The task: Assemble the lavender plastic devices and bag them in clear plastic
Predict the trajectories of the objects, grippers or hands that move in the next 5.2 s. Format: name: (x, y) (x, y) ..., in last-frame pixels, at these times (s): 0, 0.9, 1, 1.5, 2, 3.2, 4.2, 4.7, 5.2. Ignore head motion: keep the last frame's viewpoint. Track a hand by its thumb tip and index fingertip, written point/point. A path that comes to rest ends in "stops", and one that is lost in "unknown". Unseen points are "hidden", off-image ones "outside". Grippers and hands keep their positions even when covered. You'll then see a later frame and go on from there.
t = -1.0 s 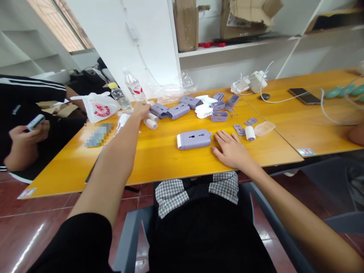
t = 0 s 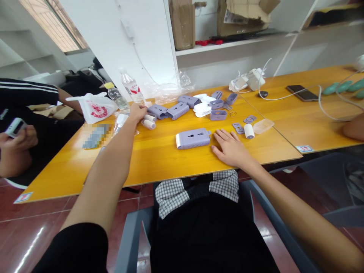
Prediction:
left hand: (146, 111)/(147, 109) (167, 156)/(169, 149) (169, 159)/(169, 141) (174, 155)/(172, 132) (174, 151)/(172, 128) (178, 157)/(178, 134) (175, 158)/(179, 138) (175, 159)/(179, 138) (177, 157)/(181, 140)
right hand: (213, 146)/(213, 135) (212, 148)/(212, 134) (211, 149)/(210, 130) (201, 148)/(197, 129) (201, 149)/(197, 131) (201, 151)/(196, 133) stops

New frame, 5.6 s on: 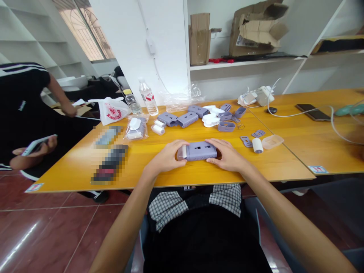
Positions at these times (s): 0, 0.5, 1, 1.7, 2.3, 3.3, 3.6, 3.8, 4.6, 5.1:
translucent plastic end cap: (183, 152) (185, 151) (185, 151) (185, 152) (184, 151) (184, 147) stops
left hand: (185, 161)/(190, 146) (189, 160)/(190, 145) (191, 162)/(190, 143) (190, 161)/(190, 145) (189, 160)/(191, 144) (188, 155)/(188, 137) (187, 154)/(188, 133) (185, 154)/(178, 135) (183, 157)/(179, 145) (182, 157)/(179, 145)
right hand: (207, 159)/(203, 141) (208, 158)/(204, 140) (208, 160)/(204, 141) (206, 160)/(203, 142) (206, 160)/(203, 141) (206, 156)/(205, 138) (205, 155)/(204, 135) (206, 155)/(209, 133) (218, 151)/(220, 141) (217, 151)/(220, 141)

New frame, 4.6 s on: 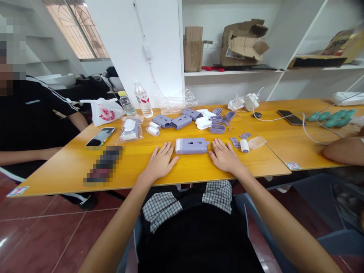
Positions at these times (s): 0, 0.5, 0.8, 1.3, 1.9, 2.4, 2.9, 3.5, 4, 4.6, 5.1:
white oval brush attachment: (203, 121) (203, 121) (203, 121) (203, 121) (195, 124) (199, 123) (211, 132) (219, 150) (219, 145) (207, 142) (201, 146)
right hand: (210, 152)/(211, 143) (209, 152)/(211, 143) (209, 152)/(211, 143) (207, 129)/(203, 127) (195, 128)/(192, 128) (199, 118)/(198, 120) (208, 122)/(208, 123) (220, 158)/(218, 147) (219, 144)/(219, 141) (208, 147)/(211, 144) (205, 153)/(204, 149)

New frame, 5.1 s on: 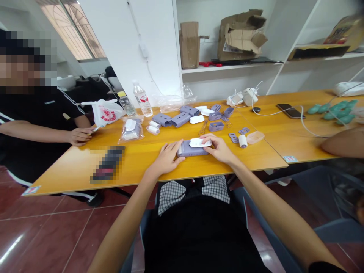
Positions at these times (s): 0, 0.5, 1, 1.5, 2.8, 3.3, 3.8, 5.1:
right hand: (204, 149)/(202, 146) (201, 146)/(202, 146) (202, 147)/(201, 140) (203, 143)/(200, 139) (203, 144)/(198, 142) (207, 140)/(203, 139) (211, 155)/(207, 145) (206, 150)/(204, 145)

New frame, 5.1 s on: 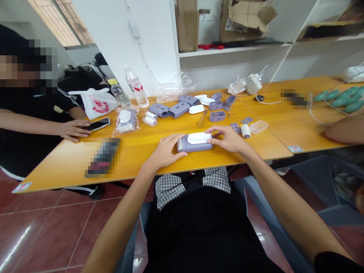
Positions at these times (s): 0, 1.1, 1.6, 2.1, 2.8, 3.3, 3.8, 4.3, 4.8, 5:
left hand: (187, 153)/(186, 135) (188, 154)/(186, 136) (191, 155)/(187, 139) (191, 156)/(188, 142) (190, 157)/(189, 141) (190, 157)/(192, 142) (190, 159)/(187, 139) stops
right hand: (207, 141)/(204, 136) (200, 142)/(198, 136) (202, 136)/(202, 136) (201, 136)/(205, 138) (208, 142)/(205, 133) (214, 146)/(208, 138) (210, 151)/(204, 139) (202, 147)/(199, 140) (200, 147)/(196, 140) (197, 145)/(193, 139)

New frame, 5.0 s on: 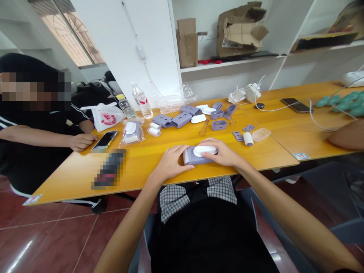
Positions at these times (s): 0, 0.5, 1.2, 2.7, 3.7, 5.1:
translucent plastic end cap: (187, 156) (186, 156) (187, 157) (188, 160) (184, 157) (181, 164)
left hand: (194, 166)/(190, 147) (194, 166)/(191, 147) (194, 168)/(191, 148) (197, 167)/(193, 153) (192, 162)/(189, 152) (195, 170)/(199, 155)
right hand: (201, 154)/(197, 148) (200, 151)/(198, 151) (200, 151)/(199, 154) (203, 146)/(204, 147) (215, 163)/(209, 143) (211, 164)/(211, 149)

